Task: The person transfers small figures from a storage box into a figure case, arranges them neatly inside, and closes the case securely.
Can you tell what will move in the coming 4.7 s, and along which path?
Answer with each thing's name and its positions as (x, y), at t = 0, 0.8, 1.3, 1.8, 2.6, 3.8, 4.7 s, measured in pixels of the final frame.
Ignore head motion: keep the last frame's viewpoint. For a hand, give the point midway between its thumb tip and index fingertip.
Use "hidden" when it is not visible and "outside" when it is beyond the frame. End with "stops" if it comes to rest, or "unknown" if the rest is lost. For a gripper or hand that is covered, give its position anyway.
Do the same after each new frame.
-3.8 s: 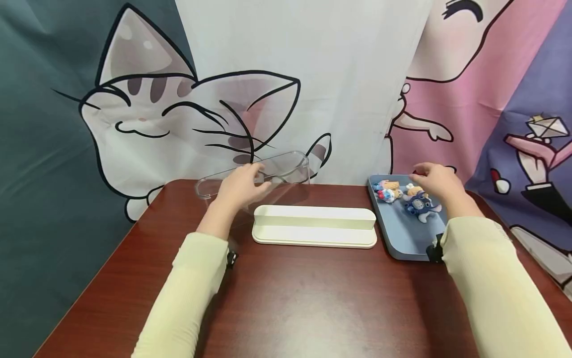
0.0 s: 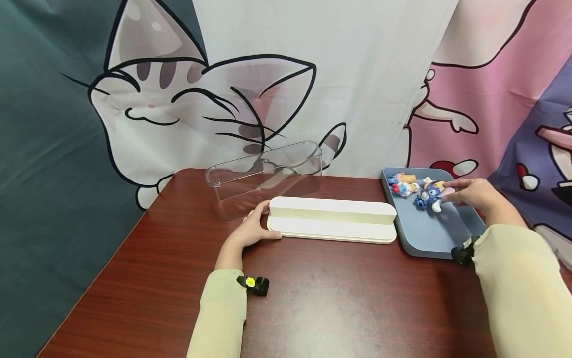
blue Stitch figure: (430, 198) (425, 198) (425, 198) (431, 188) (413, 178) (392, 173) (376, 173)
right hand: (444, 192) (434, 197) (434, 198) (439, 191) (424, 179) (399, 171) (385, 171)

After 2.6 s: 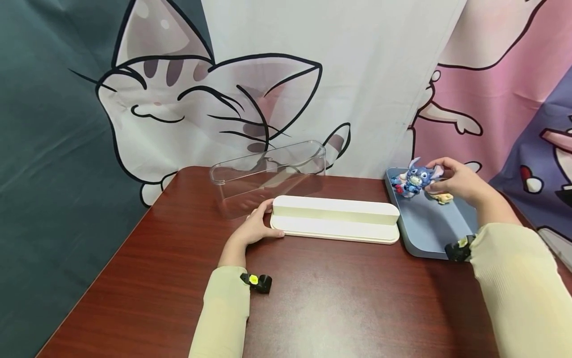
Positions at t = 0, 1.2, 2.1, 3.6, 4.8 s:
blue Stitch figure: (417, 179) (396, 173) (380, 173) (347, 176) (324, 179)
right hand: (428, 180) (404, 172) (390, 172) (355, 174) (333, 178)

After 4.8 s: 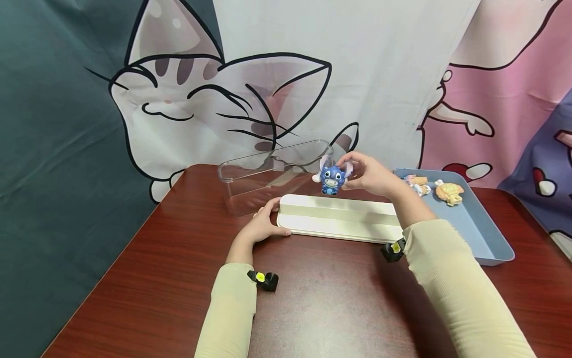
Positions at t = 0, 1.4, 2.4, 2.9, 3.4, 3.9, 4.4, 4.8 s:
blue Stitch figure: (332, 178) (312, 199) (304, 213) (302, 216) stops
right hand: (341, 177) (320, 198) (309, 211) stops

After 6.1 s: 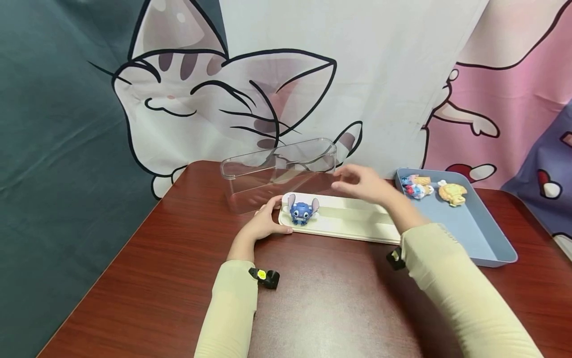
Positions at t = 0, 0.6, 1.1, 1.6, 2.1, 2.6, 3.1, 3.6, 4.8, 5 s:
ice cream sundae figure with red cherry: (418, 191) (418, 191) (418, 191) (416, 191) (416, 193) (414, 195) (414, 195) (415, 194) (413, 174) (411, 171)
right hand: (334, 181) (412, 162) (421, 182) (417, 189) (417, 193) (417, 197) (417, 197) (419, 195) (417, 173) (415, 171)

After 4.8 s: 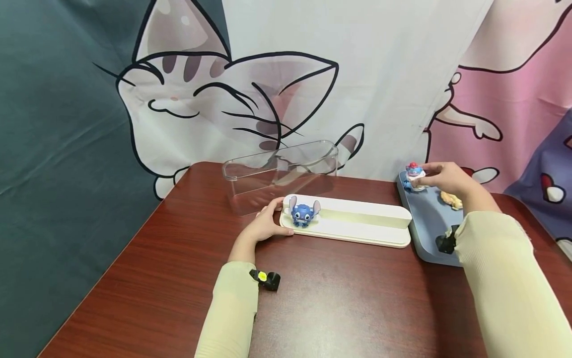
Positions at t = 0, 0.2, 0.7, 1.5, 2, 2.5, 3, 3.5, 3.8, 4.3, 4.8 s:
ice cream sundae figure with red cherry: (415, 176) (413, 174) (407, 170) (390, 170) (382, 171) (375, 177) (369, 182) (360, 186) (357, 189) (349, 198) (345, 201)
right hand: (418, 176) (417, 174) (412, 170) (394, 171) (387, 171) (380, 178) (372, 182) (364, 188) (360, 192) (353, 197) (348, 202)

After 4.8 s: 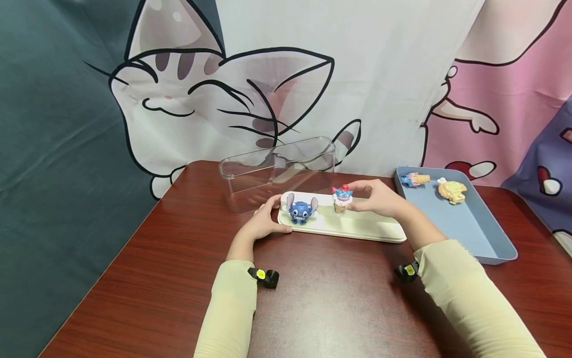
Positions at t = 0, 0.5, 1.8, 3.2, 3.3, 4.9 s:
ice cream sundae figure with red cherry: (342, 198) (338, 201) (330, 210) stops
right hand: (345, 199) (341, 201) (332, 212) (331, 214) (331, 214) (446, 180)

